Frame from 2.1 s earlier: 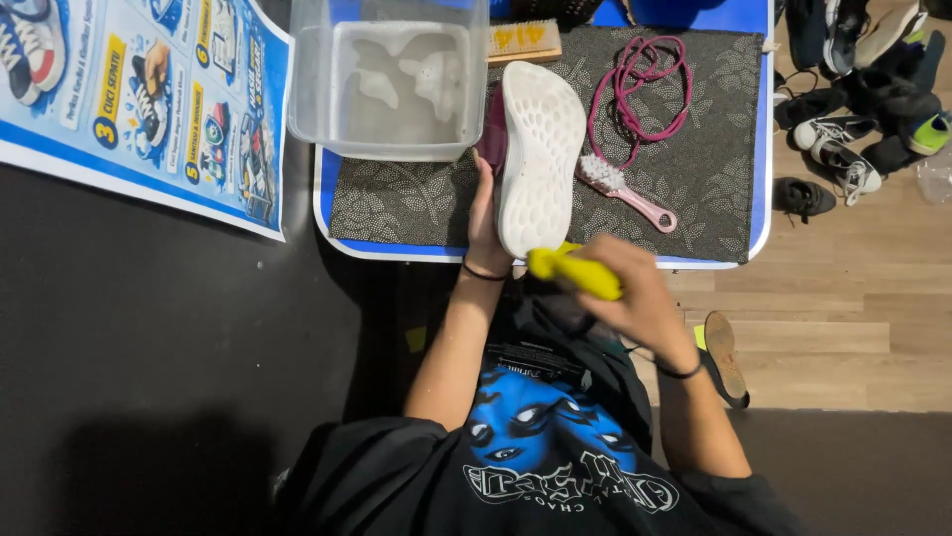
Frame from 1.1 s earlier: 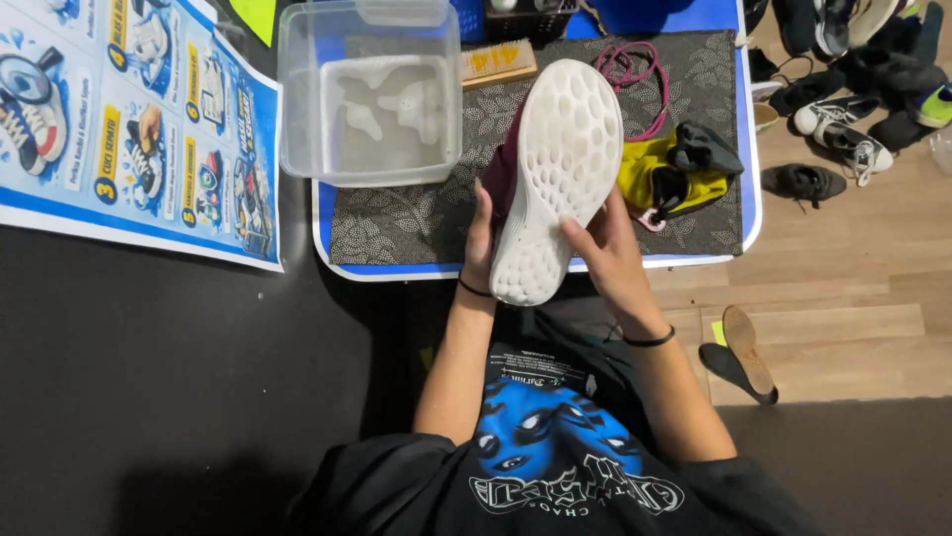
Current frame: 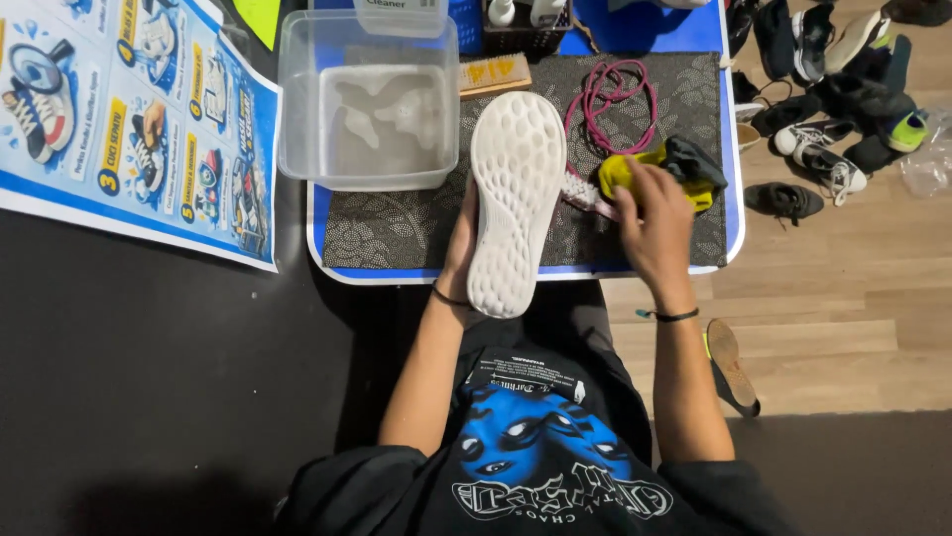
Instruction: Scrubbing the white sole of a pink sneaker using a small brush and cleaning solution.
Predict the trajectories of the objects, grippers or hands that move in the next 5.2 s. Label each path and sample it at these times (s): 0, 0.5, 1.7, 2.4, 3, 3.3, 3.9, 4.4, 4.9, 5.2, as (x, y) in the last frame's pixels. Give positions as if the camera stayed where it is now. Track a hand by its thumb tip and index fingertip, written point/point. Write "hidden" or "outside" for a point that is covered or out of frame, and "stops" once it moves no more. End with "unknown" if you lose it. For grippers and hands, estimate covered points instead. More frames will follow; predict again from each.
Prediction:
pink sneaker with white sole: (513, 201) (526, 211) (525, 215) (521, 226) stops
yellow cloth with black trim: (663, 174) (647, 156) stops
small pink scrub brush: (598, 201) (611, 213) (633, 88) (394, 103) (388, 113) (385, 110) (398, 105) (402, 110) (406, 107) (393, 105)
left hand: (495, 170)/(533, 152) (478, 181)/(516, 188) (473, 188)/(516, 177) (489, 177)/(522, 204) (491, 192)/(522, 191) (487, 192)/(521, 188) (479, 192)/(517, 195) (481, 191)/(521, 204) stops
right hand: (616, 189)/(624, 157) (635, 215)/(635, 194) (679, 121)/(674, 115) (418, 114)/(427, 119) (417, 149)/(418, 147) (410, 155)/(412, 145) (404, 88)/(421, 92) (408, 93)/(430, 94) (412, 86)/(433, 88) (404, 84)/(420, 91)

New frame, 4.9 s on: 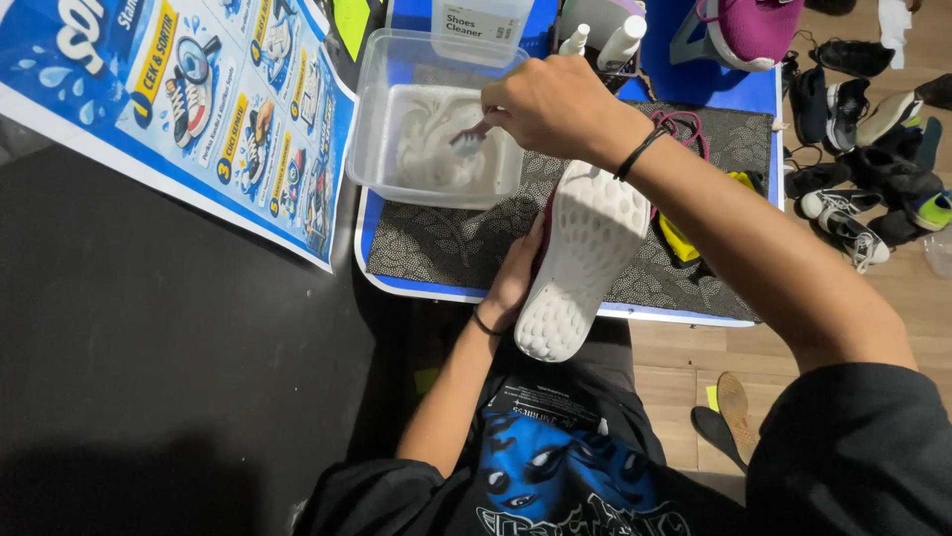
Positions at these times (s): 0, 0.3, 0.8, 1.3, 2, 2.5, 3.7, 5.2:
small pink scrub brush: (480, 130) (473, 126) (572, 89) (644, 204) (628, 226) (626, 189) (600, 271) (605, 271)
left hand: (541, 219)/(576, 241) (541, 218)/(578, 237) (541, 215)/(585, 224) (554, 224)/(573, 214) (556, 227)/(569, 216) (556, 232)/(571, 220) (553, 219)/(569, 229) (551, 212)/(564, 236)
right hand: (490, 111)/(509, 114) (489, 108)/(499, 116) (622, 94)/(609, 109) (694, 232)/(681, 217) (652, 274)/(634, 231) (648, 232)/(632, 194) (616, 314)/(604, 273) (623, 311)/(611, 272)

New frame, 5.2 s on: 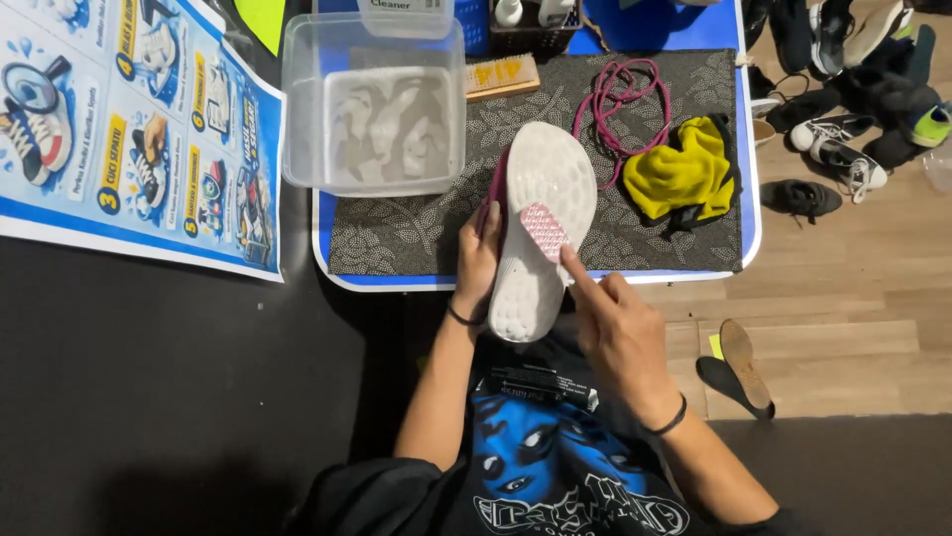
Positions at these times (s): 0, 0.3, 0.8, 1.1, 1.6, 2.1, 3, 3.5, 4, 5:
small pink scrub brush: (559, 249) (588, 153) (573, 251) (584, 155) (599, 215) (580, 247) (600, 230) (592, 244) (603, 168) (565, 271)
right hand: (583, 288)/(564, 250) (607, 190)/(591, 159) (594, 280)/(582, 251) (596, 195)/(591, 164) (612, 257)/(601, 221) (599, 287)/(586, 252) (616, 271)/(603, 236) (604, 283)/(594, 244) (610, 208)/(602, 176) (587, 310)/(571, 278)

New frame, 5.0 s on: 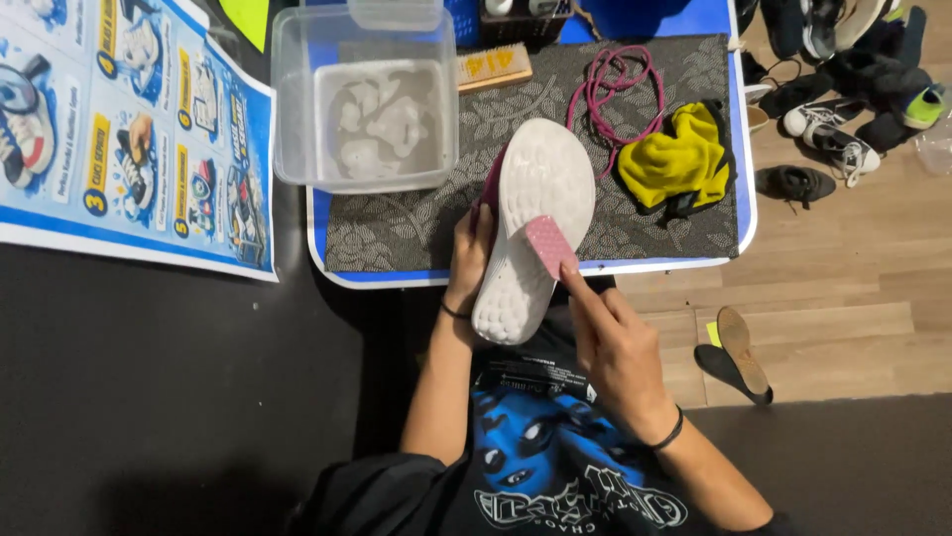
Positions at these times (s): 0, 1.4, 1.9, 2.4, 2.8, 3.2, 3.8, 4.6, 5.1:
pink sneaker with white sole: (531, 229) (523, 226) (523, 239) (533, 248) (533, 232) (538, 256) (545, 256) stops
small pink scrub brush: (561, 261) (561, 260) (597, 175) (602, 175) (543, 268) (594, 166) (600, 159) (605, 163) (596, 184)
left hand: (489, 197)/(508, 224) (486, 210)/(510, 230) (474, 208)/(500, 227) (498, 205)/(522, 231) (497, 195)/(500, 207) (511, 212)/(526, 237) (517, 219)/(529, 243) (521, 225)/(540, 233) (524, 220)/(536, 236)
right hand: (583, 299)/(567, 267) (586, 294)/(570, 266) (612, 216)/(601, 182) (616, 221)/(600, 189) (572, 301)/(554, 273) (609, 213)/(590, 178) (617, 202)/(599, 170) (624, 195)/(608, 166) (615, 228)/(599, 196)

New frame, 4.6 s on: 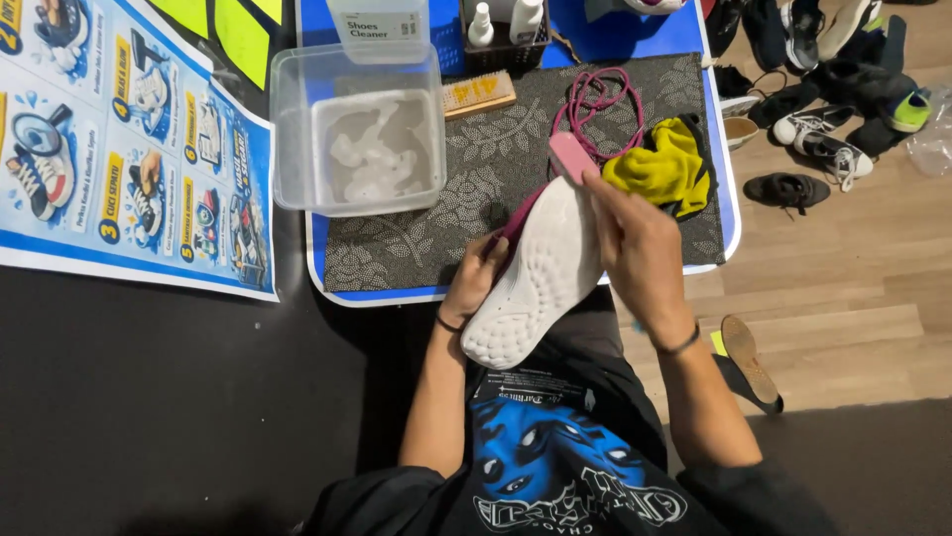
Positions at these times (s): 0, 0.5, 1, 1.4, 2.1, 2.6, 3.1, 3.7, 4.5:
pink sneaker with white sole: (540, 271) (540, 269) (537, 273) (536, 262) (538, 260) (535, 251) (536, 252) (531, 257) (523, 240)
small pink scrub brush: (585, 173) (578, 192) (587, 207) (552, 222) (564, 227) (538, 276) (554, 238) (585, 211) (521, 272)
left hand: (511, 236)/(530, 242) (513, 230)/(526, 246) (515, 236)/(534, 248) (500, 233)/(516, 247) (507, 220)/(514, 247) (501, 213)/(515, 240) (501, 220)/(514, 238) (498, 219)/(513, 242) (484, 211)/(499, 234)
right hand: (605, 202)/(588, 176) (598, 234)/(581, 204) (608, 249)/(592, 216) (579, 265)/(558, 234) (589, 261)/(568, 229) (566, 305)/(541, 278) (578, 276)/(559, 247) (599, 255)/(584, 226) (548, 305)/(523, 275)

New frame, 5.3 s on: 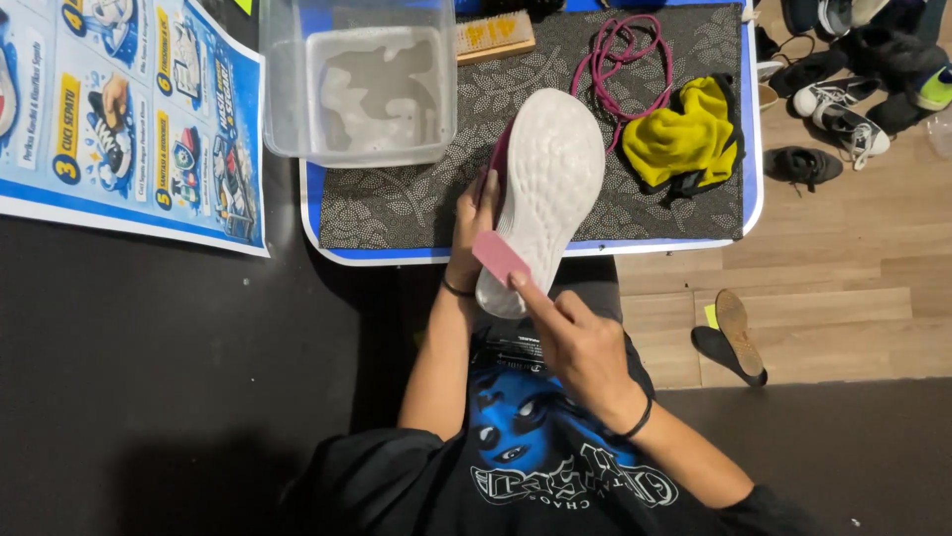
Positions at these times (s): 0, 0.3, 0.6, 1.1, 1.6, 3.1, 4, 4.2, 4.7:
pink sneaker with white sole: (538, 201) (539, 211) (535, 203) (545, 220) (541, 218) (533, 202) (535, 236) (534, 239) (542, 190)
yellow cloth with black trim: (683, 137) (683, 137) (683, 137) (683, 137) (683, 137) (685, 132) (568, 138) (572, 172) (530, 252)
small pink scrub brush: (513, 272) (561, 166) (551, 215) (621, 139) (604, 202) (623, 203) stops
left hand: (497, 162)/(509, 190) (503, 172)/(513, 200) (496, 163)/(512, 192) (514, 179)/(526, 211) (503, 178)/(518, 207) (486, 174)/(508, 189) (518, 185)/(527, 208) (513, 184)/(529, 189) (505, 201)/(520, 194)
right hand: (542, 304)/(518, 275) (586, 209)/(565, 175) (577, 253)/(556, 221) (631, 187)/(621, 152) (617, 242)/(605, 211) (649, 165)/(687, 113) (575, 175)/(563, 148) (567, 241)/(552, 225) (536, 310)/(511, 297)

